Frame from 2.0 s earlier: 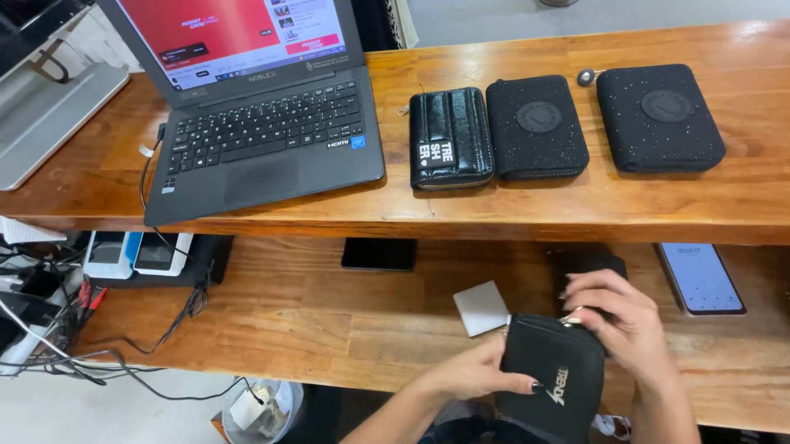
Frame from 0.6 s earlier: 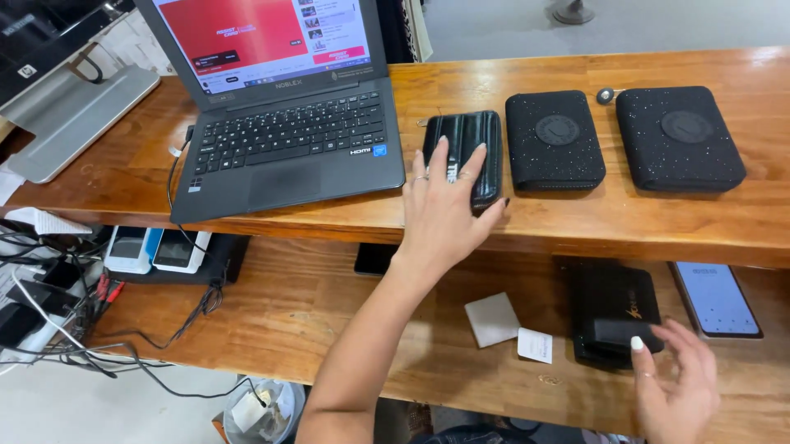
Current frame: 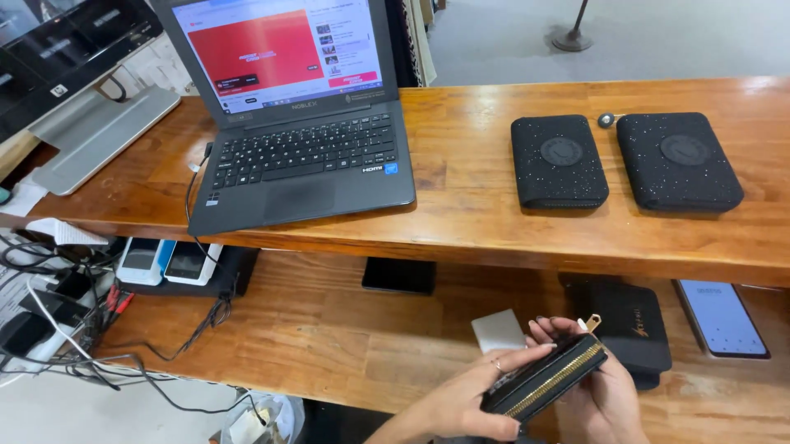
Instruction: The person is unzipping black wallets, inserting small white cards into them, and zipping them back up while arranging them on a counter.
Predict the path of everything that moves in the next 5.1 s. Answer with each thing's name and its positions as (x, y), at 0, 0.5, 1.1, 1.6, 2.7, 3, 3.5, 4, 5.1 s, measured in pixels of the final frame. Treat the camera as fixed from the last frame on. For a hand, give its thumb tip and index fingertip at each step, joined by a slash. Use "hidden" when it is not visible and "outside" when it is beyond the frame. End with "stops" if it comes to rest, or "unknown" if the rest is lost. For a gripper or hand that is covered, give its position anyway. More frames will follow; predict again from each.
glossy black wallet with white lettering: (546, 377) (528, 374) (553, 352) (537, 333) (496, 343) (535, 355) (557, 358) (589, 361) (491, 326)
white foam square: hidden hidden hidden hidden hidden (528, 363) (544, 370) (519, 352) hidden
left hand: (517, 426)/(545, 347) (532, 368)/(542, 333) (564, 406)/(548, 314) (556, 384)/(532, 308) (475, 319)/(507, 327) (520, 364)/(526, 351) (542, 379)/(538, 361) (485, 361)/(484, 338) (483, 323)/(472, 310)
right hand: (576, 332)/(559, 324) (581, 359)/(553, 334) (576, 359)/(588, 313) (590, 349)/(590, 337) (555, 435)/(569, 360) (598, 382)/(576, 399) (619, 356)/(593, 351) (652, 367)/(629, 365) (533, 400)/(531, 385)

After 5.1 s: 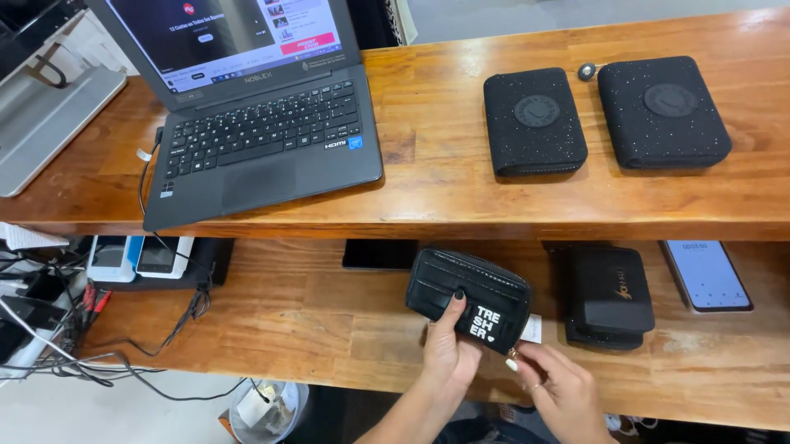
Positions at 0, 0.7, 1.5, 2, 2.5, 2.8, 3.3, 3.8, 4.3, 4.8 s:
glossy black wallet with white lettering: (469, 300) (533, 350) (545, 389) (534, 336) (728, 347) (668, 340) (685, 347) stops
speckled black wallet with round patch: (535, 122) (535, 122) (535, 122) (535, 122) (535, 122) (535, 122) (531, 126) (571, 364) (567, 350) (573, 356)
left hand: (464, 296)/(455, 282) (518, 353)/(537, 332) (521, 408)/(548, 392) (533, 323)/(524, 301) (504, 319)/(511, 307) (499, 252)/(502, 230) (573, 165)/(554, 100) (547, 421)/(569, 351) (564, 401)/(545, 308) (544, 340)/(586, 335)
right hand: (518, 367)/(516, 351) (601, 365)/(604, 358) (512, 306)/(516, 315) (557, 355)/(568, 310) (757, 365)/outside (696, 353)/(713, 344) (666, 374)/(673, 352) (600, 303)/(549, 298) (598, 295)/(571, 299) (584, 377)/(557, 343)

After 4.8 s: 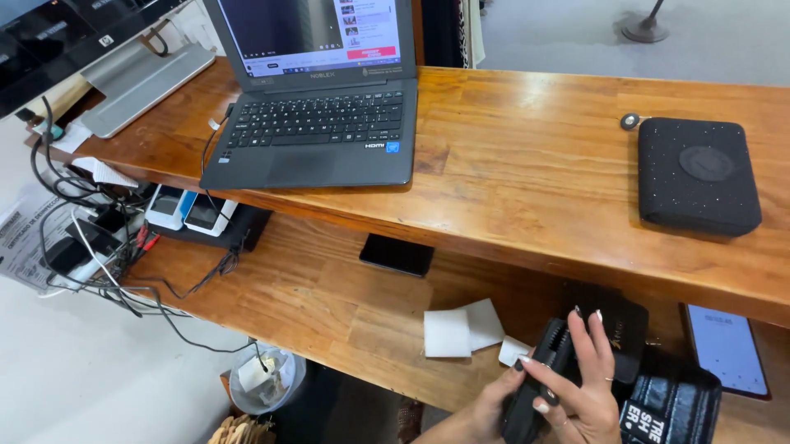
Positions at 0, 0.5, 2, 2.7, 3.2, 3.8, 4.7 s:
speckled black wallet with round patch: (541, 380) (495, 338) (464, 320) (473, 317) (581, 348) (501, 342) (499, 337)
white foam square: hidden hidden (512, 337) (473, 324) (451, 317) stops
left hand: (522, 363)/(565, 369) (474, 308)/(515, 342) (451, 313)/(459, 276) (450, 308)/(451, 282) (420, 294)/(513, 341) (529, 379)/(546, 374) (524, 387)/(552, 382)
right hand: (542, 398)/(526, 362) (504, 437)/(482, 413) (519, 385)/(580, 341) (458, 383)/(483, 343) (590, 387)/(641, 387) (533, 381)/(553, 362) (528, 384)/(558, 370)

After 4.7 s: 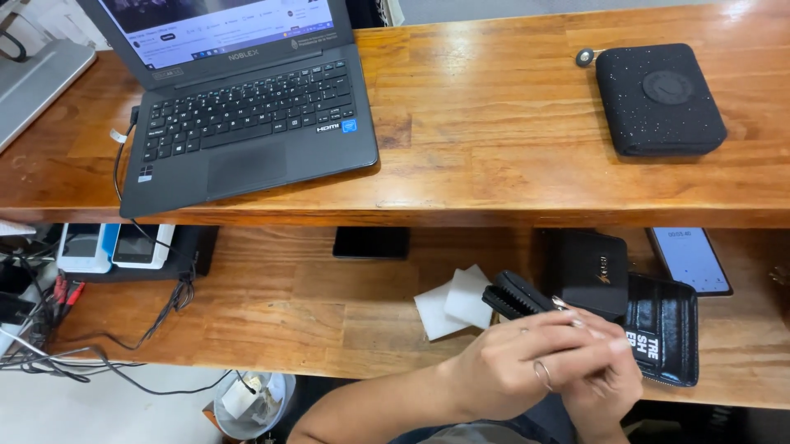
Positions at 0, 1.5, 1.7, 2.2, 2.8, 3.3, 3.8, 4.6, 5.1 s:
speckled black wallet with round patch: (531, 308) (533, 338) (526, 334) (533, 280) (469, 126) stops
larger speckled black wallet with round patch: (660, 99) (660, 99) (660, 99) (660, 99) (647, 94) (659, 108) (512, 296) (501, 321) (505, 290)
left hand: (586, 359)/(618, 347) (471, 268)/(460, 255) (462, 267)/(449, 253) (527, 328)/(555, 301) (416, 163)/(475, 126) (446, 210)/(463, 181) (508, 311)/(497, 282) (486, 312)/(490, 281) (475, 277)/(473, 267)
right hand: (555, 343)/(580, 323) (561, 368)/(567, 350) (551, 371)/(564, 338) (595, 307)/(583, 271) (610, 129)/(705, 71) (636, 143)/(712, 101) (573, 337)/(604, 276) (562, 302)/(550, 279) (561, 340)/(562, 336)

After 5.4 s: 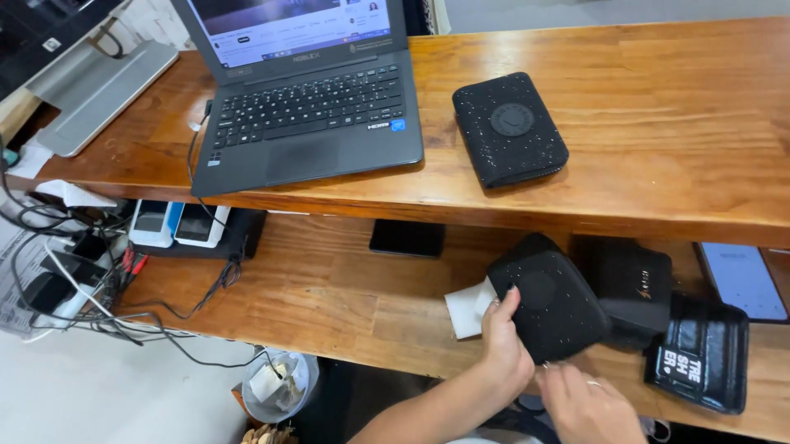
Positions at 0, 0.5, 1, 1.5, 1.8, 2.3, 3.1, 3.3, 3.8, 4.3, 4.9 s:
larger speckled black wallet with round patch: (548, 300) (564, 324) (579, 326) (581, 308) (577, 301) (598, 303) (553, 317) (534, 298) (538, 309) (566, 368) (540, 352)
white foam square: hidden hidden (561, 328) (575, 310) (571, 303) (503, 301) (435, 299) stops
left hand: (515, 288)/(519, 286) (522, 298)/(558, 283) (568, 350)/(565, 306) (590, 349)/(559, 283) (578, 333)/(574, 284) (520, 323)/(496, 270) (524, 314)/(520, 289) (510, 286)/(503, 270) (506, 288)/(509, 281) (557, 354)/(566, 334) (529, 342)/(545, 331)
right hand: (542, 375)/(556, 381) (562, 392)/(575, 335) (627, 364)/(643, 346) (625, 329)/(625, 313) (612, 325)/(616, 309) (639, 321)/(643, 302) (623, 323)/(611, 297) (645, 362)/(606, 295) (568, 362)/(583, 361) (631, 329)/(624, 316) (609, 321)/(606, 314)

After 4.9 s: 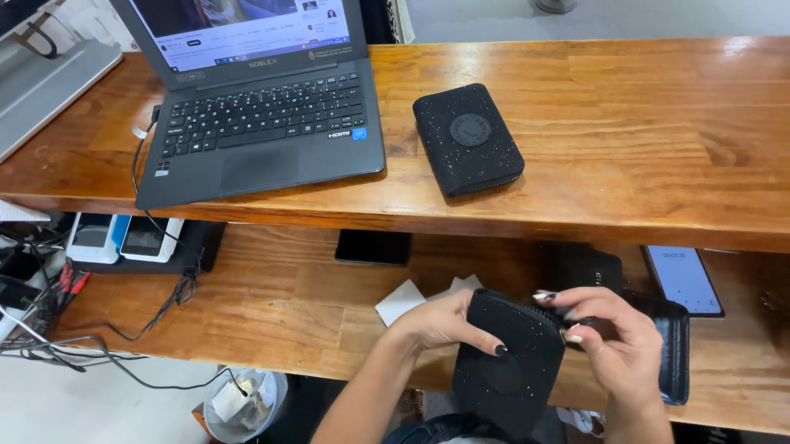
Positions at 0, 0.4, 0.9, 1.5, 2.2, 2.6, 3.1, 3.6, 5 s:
black wallet with gold Trendy logo: (589, 271) (589, 271) (589, 271) (589, 271) (589, 271) (583, 289) (497, 317) (494, 359) (476, 324)
larger speckled black wallet with round patch: (509, 361) (519, 343) (510, 371) (561, 309) (559, 131) stops
left hand: (498, 352)/(513, 340) (512, 324)/(513, 303) (510, 371)/(521, 337) (526, 299)/(525, 255) (509, 334)/(518, 325) (528, 353)/(531, 332) (490, 304)/(462, 267) (520, 372)/(463, 265) (452, 276)/(490, 300)
right hand: (572, 329)/(569, 322) (573, 327)/(591, 328) (555, 351)/(555, 342) (563, 345)/(612, 291) (692, 226)/(691, 213) (540, 314)/(605, 266) (488, 407)/(511, 341) (575, 319)/(559, 298) (491, 394)/(484, 388)

